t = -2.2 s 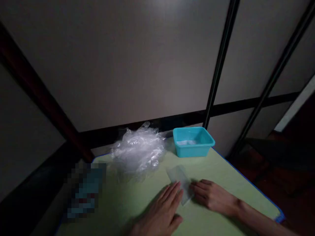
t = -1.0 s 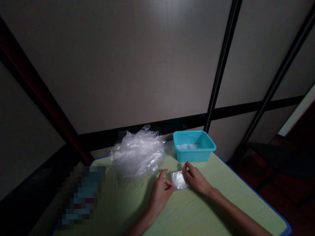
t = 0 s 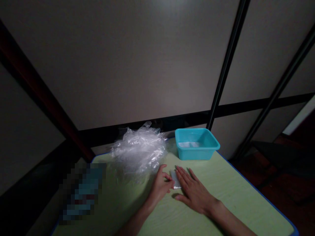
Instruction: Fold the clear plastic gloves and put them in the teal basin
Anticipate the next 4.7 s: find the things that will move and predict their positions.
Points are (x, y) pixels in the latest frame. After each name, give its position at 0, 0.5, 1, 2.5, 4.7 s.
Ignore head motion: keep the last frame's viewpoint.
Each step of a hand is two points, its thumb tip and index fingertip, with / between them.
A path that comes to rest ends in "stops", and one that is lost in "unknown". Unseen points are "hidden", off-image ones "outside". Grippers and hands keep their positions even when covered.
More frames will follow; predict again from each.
clear plastic glove: (177, 179) (176, 180) (176, 180) (179, 180) (187, 192)
left hand: (172, 182)/(167, 166) (174, 189)/(178, 172) (172, 197)/(177, 174) (174, 207)/(176, 172) (182, 184)/(179, 187)
right hand: (176, 199)/(174, 173) (178, 197)/(176, 171) (177, 204)/(177, 174) (184, 198)/(176, 181) (183, 178)/(180, 163)

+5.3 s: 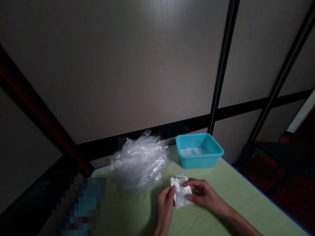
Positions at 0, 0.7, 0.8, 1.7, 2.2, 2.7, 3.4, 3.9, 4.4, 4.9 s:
clear plastic glove: (181, 192) (185, 189) (188, 183) (190, 200) (201, 147) (197, 148) (192, 151) (193, 153) stops
left hand: (177, 186)/(177, 196) (179, 191)/(179, 199) (173, 186)/(177, 197) (179, 193)/(183, 195) (178, 151)/(176, 156) (181, 160)/(179, 162) stops
right hand: (188, 199)/(183, 188) (190, 193)/(186, 182) (191, 188)/(189, 175) (188, 187)/(193, 193) (198, 137)/(200, 141) (191, 143)/(194, 146) (190, 156)/(189, 157) (197, 148)/(197, 147) (193, 148)/(195, 147) (192, 148)/(191, 150)

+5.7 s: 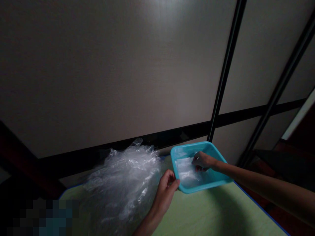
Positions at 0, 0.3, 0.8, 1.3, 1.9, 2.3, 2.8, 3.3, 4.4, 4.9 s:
clear plastic glove: hidden hidden hidden hidden hidden (115, 176) outside outside outside outside
left hand: (180, 180)/(176, 183) (180, 178)/(176, 181) (177, 171)/(175, 176) (149, 187)/(149, 185) (130, 171)/(129, 165) (124, 168)/(123, 161) (164, 214)/(162, 226) (157, 213)/(162, 206) outside/(173, 221) outside
right hand: (190, 163)/(190, 163) (195, 164)/(191, 165) (194, 160)/(190, 160) (200, 203)/(197, 208) (169, 217)/(165, 223) (170, 215)/(168, 221) (172, 234)/(174, 191) (192, 221)/(186, 207) (211, 201)/(209, 198) (195, 218)/(192, 217)

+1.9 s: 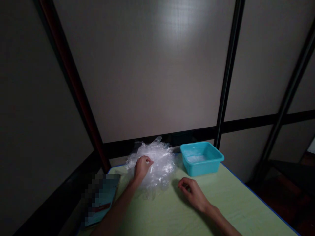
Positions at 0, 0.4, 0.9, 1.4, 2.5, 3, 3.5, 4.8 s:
clear plastic glove: hidden (144, 160) (170, 193) (190, 208) (197, 218) (200, 227) (199, 227) (197, 229)
left hand: (153, 158)/(151, 155) (150, 155)/(149, 151) (179, 176)/(177, 185) (174, 180)/(176, 181) (178, 200)/(184, 190) outside/(211, 222) outside/(213, 223) (174, 234)/(179, 204)
right hand: (181, 187)/(179, 191) (182, 184)/(181, 189) (183, 191)/(184, 171) (197, 188)/(193, 183) (209, 175)/(209, 175) (199, 188)/(197, 188) (200, 192)/(192, 185) (195, 198)/(190, 182)

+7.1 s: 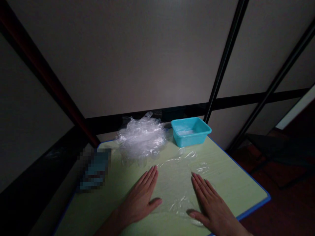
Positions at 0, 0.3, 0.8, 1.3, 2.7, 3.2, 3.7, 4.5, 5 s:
left hand: (156, 201)/(159, 173) (192, 205)/(188, 173) (162, 209)/(167, 177) (159, 213)/(166, 180) (162, 190)/(170, 178) (178, 183)/(182, 164) unknown
right hand: (191, 215)/(193, 180) (191, 216)/(192, 181) (191, 217)/(193, 181) (183, 157)/(179, 155) (181, 158)/(182, 161) (185, 163)/(188, 168) (185, 162)/(189, 166) (185, 166)/(189, 170) (189, 158)/(190, 163)

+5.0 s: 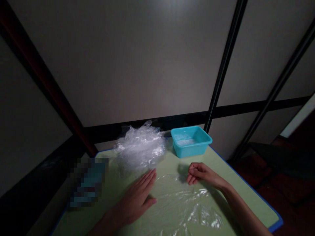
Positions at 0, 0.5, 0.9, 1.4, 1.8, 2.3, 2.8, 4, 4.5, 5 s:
clear plastic glove: (182, 203) (182, 193) (184, 191) (180, 191) (185, 193) (183, 189) (184, 183) (181, 187) (186, 205) (187, 206)
left hand: (152, 199)/(158, 175) (165, 200)/(166, 176) (185, 213)/(185, 184) (154, 215)/(162, 187) (161, 215)/(170, 199) (160, 213)/(168, 197) outside/(193, 196) (169, 230)/(174, 196) outside (169, 210)/(176, 185)
right hand: (190, 171)/(191, 176) (198, 173)/(194, 167) (187, 213)/(185, 183) (198, 230)/(189, 198) (212, 233)/(199, 229) (199, 184)/(192, 174) (197, 214)/(185, 191) (195, 182)/(189, 168) (187, 186)/(175, 174) (202, 189)/(193, 176)

